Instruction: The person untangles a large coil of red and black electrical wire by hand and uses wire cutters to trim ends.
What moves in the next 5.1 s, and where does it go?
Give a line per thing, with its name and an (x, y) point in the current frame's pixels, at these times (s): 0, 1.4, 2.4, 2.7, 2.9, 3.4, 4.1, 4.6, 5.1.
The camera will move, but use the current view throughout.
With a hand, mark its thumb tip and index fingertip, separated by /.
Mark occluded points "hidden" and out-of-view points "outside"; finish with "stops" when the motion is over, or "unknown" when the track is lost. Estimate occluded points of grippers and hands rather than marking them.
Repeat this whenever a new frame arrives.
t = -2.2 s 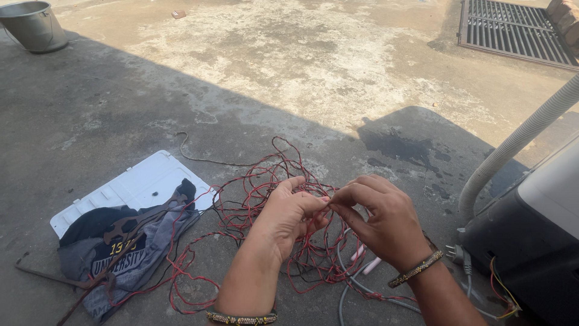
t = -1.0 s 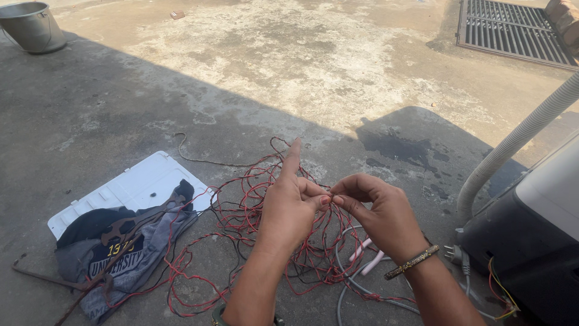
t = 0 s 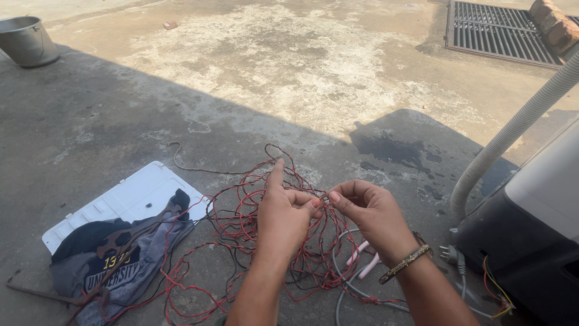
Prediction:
tangled red and black wire: (253, 220) (259, 220) (280, 218) (295, 230) (282, 229) (270, 221) (261, 206) (286, 205) (281, 211)
left hand: (315, 202)/(277, 161) (322, 207)/(278, 167) (343, 243)/(332, 207) (284, 237)/(302, 216) (217, 235)/(220, 205) (218, 215)/(214, 192) (208, 168)/(200, 148) (282, 167)/(277, 155) (281, 160)/(274, 168)
right hand: (333, 198)/(331, 197) (331, 208)/(328, 205) (393, 255)/(395, 247) (391, 243)/(393, 238) (378, 238)/(380, 233) (229, 313)/(224, 304) (321, 249)/(330, 241) (331, 222)/(325, 219) (300, 184)/(298, 194)

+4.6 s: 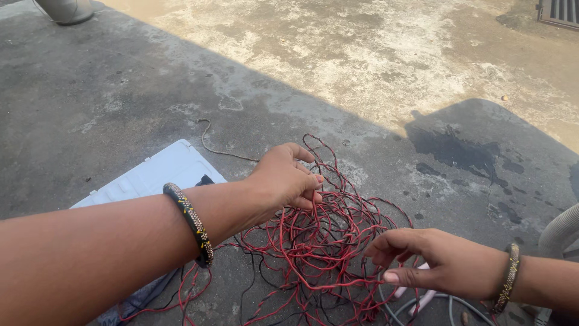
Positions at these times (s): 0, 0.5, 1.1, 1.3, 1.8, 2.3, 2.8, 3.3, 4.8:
tangled red and black wire: (321, 235) (312, 237) (302, 234) (305, 235) (304, 239) (296, 232) (311, 209) (308, 200) (309, 233)
left hand: (319, 182)/(312, 161) (317, 169)/(306, 175) (132, 304)/(147, 263) (154, 299)/(173, 253) outside/(150, 299) (175, 185)/(172, 180) (316, 285)/(325, 278) (332, 259)/(344, 244) (333, 227)/(336, 190)
right hand: (386, 274)/(373, 260) (341, 206)/(337, 217) (322, 196)/(314, 202) (312, 193)/(304, 198) (304, 199)/(297, 205) (314, 195)/(304, 202) (351, 210)/(338, 215) (352, 214)/(344, 221) (353, 246)/(341, 223)

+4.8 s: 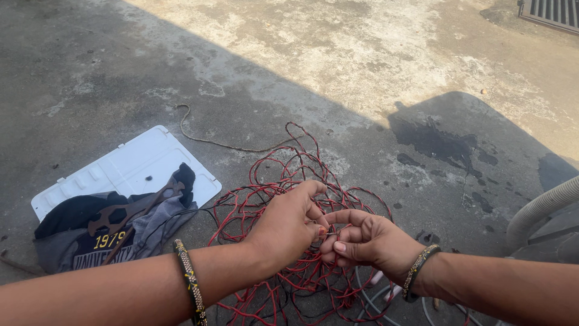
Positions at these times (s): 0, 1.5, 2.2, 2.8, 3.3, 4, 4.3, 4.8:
tangled red and black wire: (294, 231) (291, 228) (288, 212) stops
left hand: (319, 227)/(324, 187) (320, 239)/(324, 197) (323, 266)/(322, 221) (325, 237)/(314, 210) (313, 240)/(318, 213) (318, 246)/(324, 201) (316, 247)/(321, 197) (305, 243)/(311, 183)
right hand: (340, 246)/(328, 221) (337, 243)/(333, 239) (347, 250)/(338, 247) (338, 240)/(335, 235) (340, 235)/(335, 232) (332, 235)/(323, 226) (327, 246)/(314, 224) (324, 250)/(311, 221)

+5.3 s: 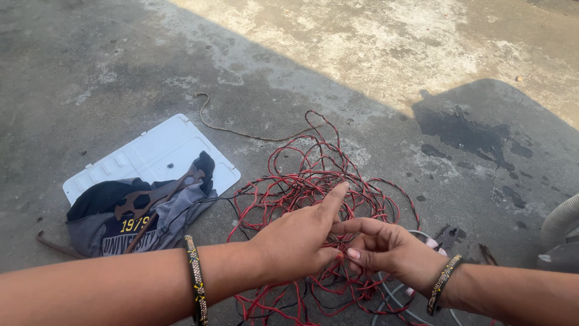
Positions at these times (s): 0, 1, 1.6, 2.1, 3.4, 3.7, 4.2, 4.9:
tangled red and black wire: (317, 204) (327, 213) (319, 201) (314, 200) (307, 205) stops
left hand: (334, 256)/(339, 180) (329, 243)/(329, 180) (327, 221)/(345, 166) (331, 216)/(343, 162) (322, 204)/(351, 150) (331, 197)/(344, 137) (331, 206)/(321, 156) (330, 255)/(318, 243)
right hand: (351, 256)/(332, 231) (344, 234)/(328, 224) (346, 212)/(346, 213) (344, 202)/(338, 199) (340, 204)/(334, 206) (342, 195)/(342, 205) (350, 197)/(345, 197) (349, 234)/(342, 232)

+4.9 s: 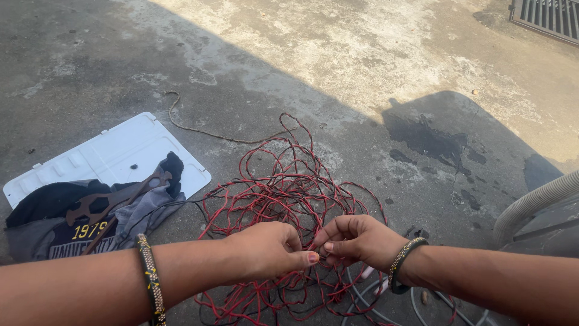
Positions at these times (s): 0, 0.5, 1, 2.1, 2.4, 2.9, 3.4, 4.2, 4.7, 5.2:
tangled red and black wire: (285, 216) (287, 214) (288, 213) (286, 218) (279, 219) (282, 221) (283, 236) (286, 227) (301, 216) (285, 198)
left hand: (309, 268)/(296, 254) (289, 252)/(308, 224) (287, 240)/(314, 214) (310, 224)/(315, 192) (309, 229)/(315, 196) (306, 231)/(311, 199) (312, 208)/(311, 177) (285, 184)/(282, 173) (281, 244)/(331, 191) (207, 116)/(187, 65)
right hand: (327, 246)/(320, 243) (324, 247)/(315, 244) (325, 245)/(319, 238) (331, 229)/(338, 229) (331, 232)/(340, 231) (330, 232)/(331, 233) (332, 201)/(332, 208) (336, 205)/(328, 201) (348, 231)/(354, 213) (473, 124)/(476, 129)

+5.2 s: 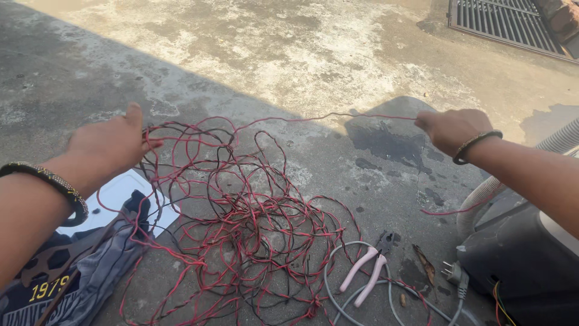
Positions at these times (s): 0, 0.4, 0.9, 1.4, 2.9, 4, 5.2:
tangled red and black wire: (253, 222) (261, 228) (260, 238) (251, 236) (251, 241) (246, 230) (258, 244)
left hand: (163, 152)/(136, 104) (246, 199)/(227, 148) (291, 170)/(283, 195) (230, 130)/(225, 141) (288, 201)/(285, 197) (261, 37)/outside (304, 188)/(294, 173)
right hand: (419, 128)/(423, 131) (331, 176)/(331, 179) (332, 157)/(342, 154) (394, 122)/(399, 132) (374, 164)/(374, 162) (445, 7)/(450, 29) (336, 176)/(340, 202)

